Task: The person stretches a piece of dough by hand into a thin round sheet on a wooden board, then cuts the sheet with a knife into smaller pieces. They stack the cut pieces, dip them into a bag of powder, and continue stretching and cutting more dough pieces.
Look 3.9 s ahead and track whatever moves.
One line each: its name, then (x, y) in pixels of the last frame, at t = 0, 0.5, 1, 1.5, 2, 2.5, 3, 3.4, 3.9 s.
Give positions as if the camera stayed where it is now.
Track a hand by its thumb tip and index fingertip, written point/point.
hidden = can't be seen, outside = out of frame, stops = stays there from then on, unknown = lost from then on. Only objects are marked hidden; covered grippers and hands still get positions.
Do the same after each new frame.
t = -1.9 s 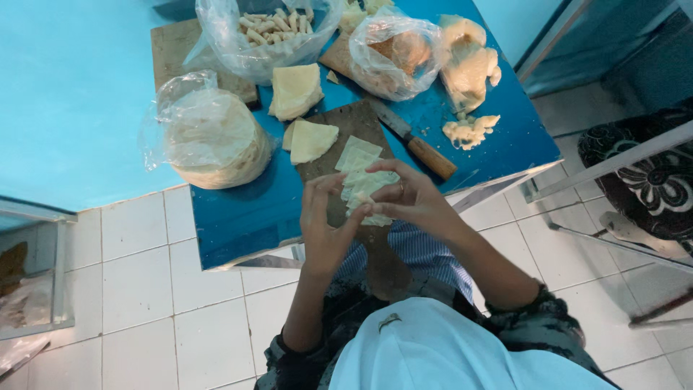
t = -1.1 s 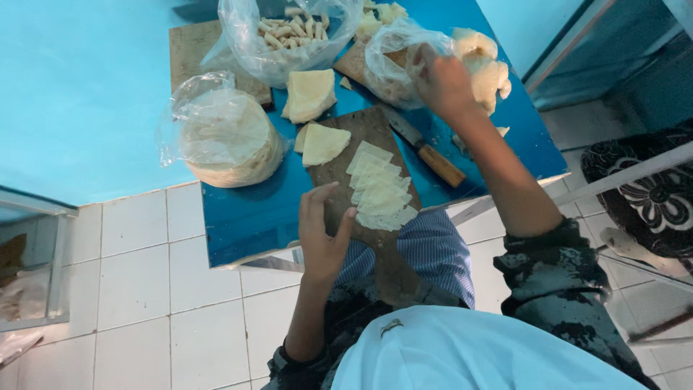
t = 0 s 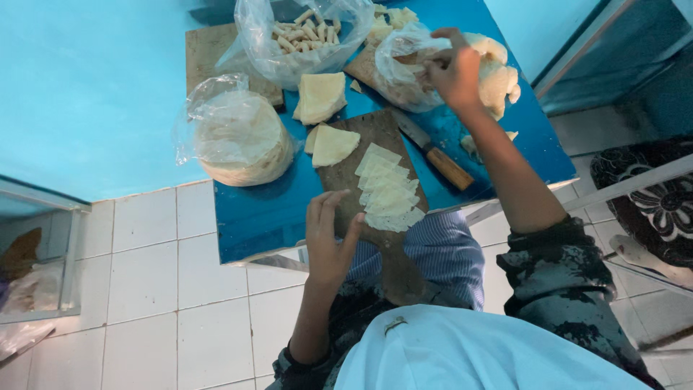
small white plastic spoon: (429, 62) (445, 62) (415, 180) (404, 214) (448, 117) hidden hidden hidden hidden
left hand: (363, 215)/(346, 193) (365, 220)/(350, 200) (373, 230)/(361, 217) (374, 230)/(364, 210) (371, 227)/(364, 210) (373, 224)/(365, 220) (381, 222)/(379, 211) stops
right hand: (428, 63)/(434, 36) (470, 52)/(485, 25) (449, 170)/(454, 143) (431, 231)/(434, 219) (480, 132)/(503, 113) (421, 189)/(435, 154) (408, 221)/(422, 191) (410, 217)/(419, 191) (397, 227)/(404, 204)

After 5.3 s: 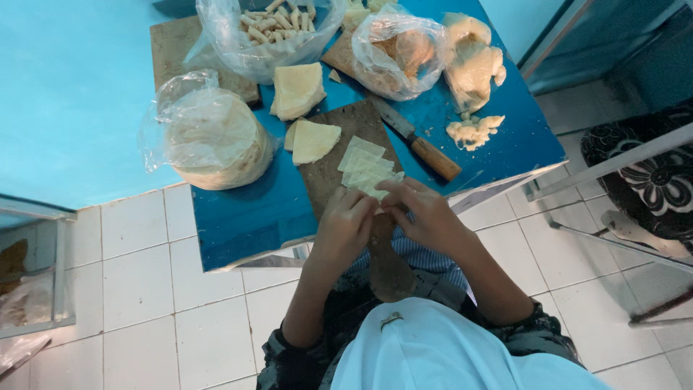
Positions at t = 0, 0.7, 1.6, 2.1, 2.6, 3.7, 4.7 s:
thin pastry wrapper: (379, 206) (376, 203) (371, 200) (373, 195) (371, 189) (373, 200) hidden
left hand: (371, 212)/(375, 205) (368, 209)/(373, 204) (365, 206)/(366, 198) (366, 202)/(366, 194) (364, 197)/(365, 188) (370, 201)/(341, 168) (362, 196)/(346, 175)
right hand: (390, 213)/(381, 185) (387, 211)/(376, 178) (383, 204)/(372, 178) (380, 200)/(371, 174) (381, 197)/(374, 175) (380, 203)/(369, 158) (410, 70)/(408, 49)

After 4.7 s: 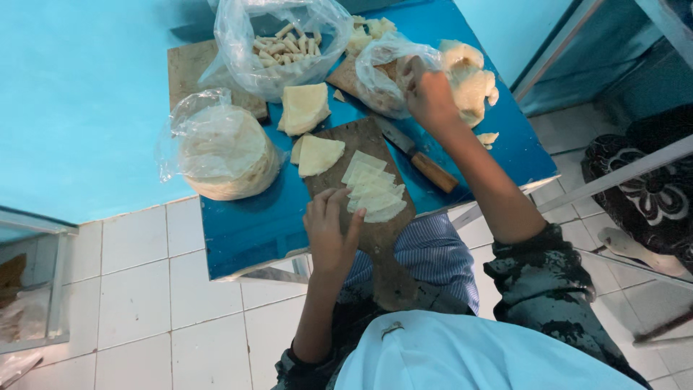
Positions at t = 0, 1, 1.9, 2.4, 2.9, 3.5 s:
small white plastic spoon: hidden (404, 77) (398, 188) (392, 200) (401, 190) hidden
left hand: (363, 210)/(348, 189) (368, 221)/(351, 205) (359, 219)/(349, 218) (358, 213)/(352, 206) (360, 213)/(354, 205) (365, 216)/(360, 207)
right hand: (409, 92)/(407, 72) (413, 69)/(423, 46) (433, 173)/(440, 151) (430, 200)/(435, 190) (437, 194)/(442, 191) (408, 146)/(417, 126)

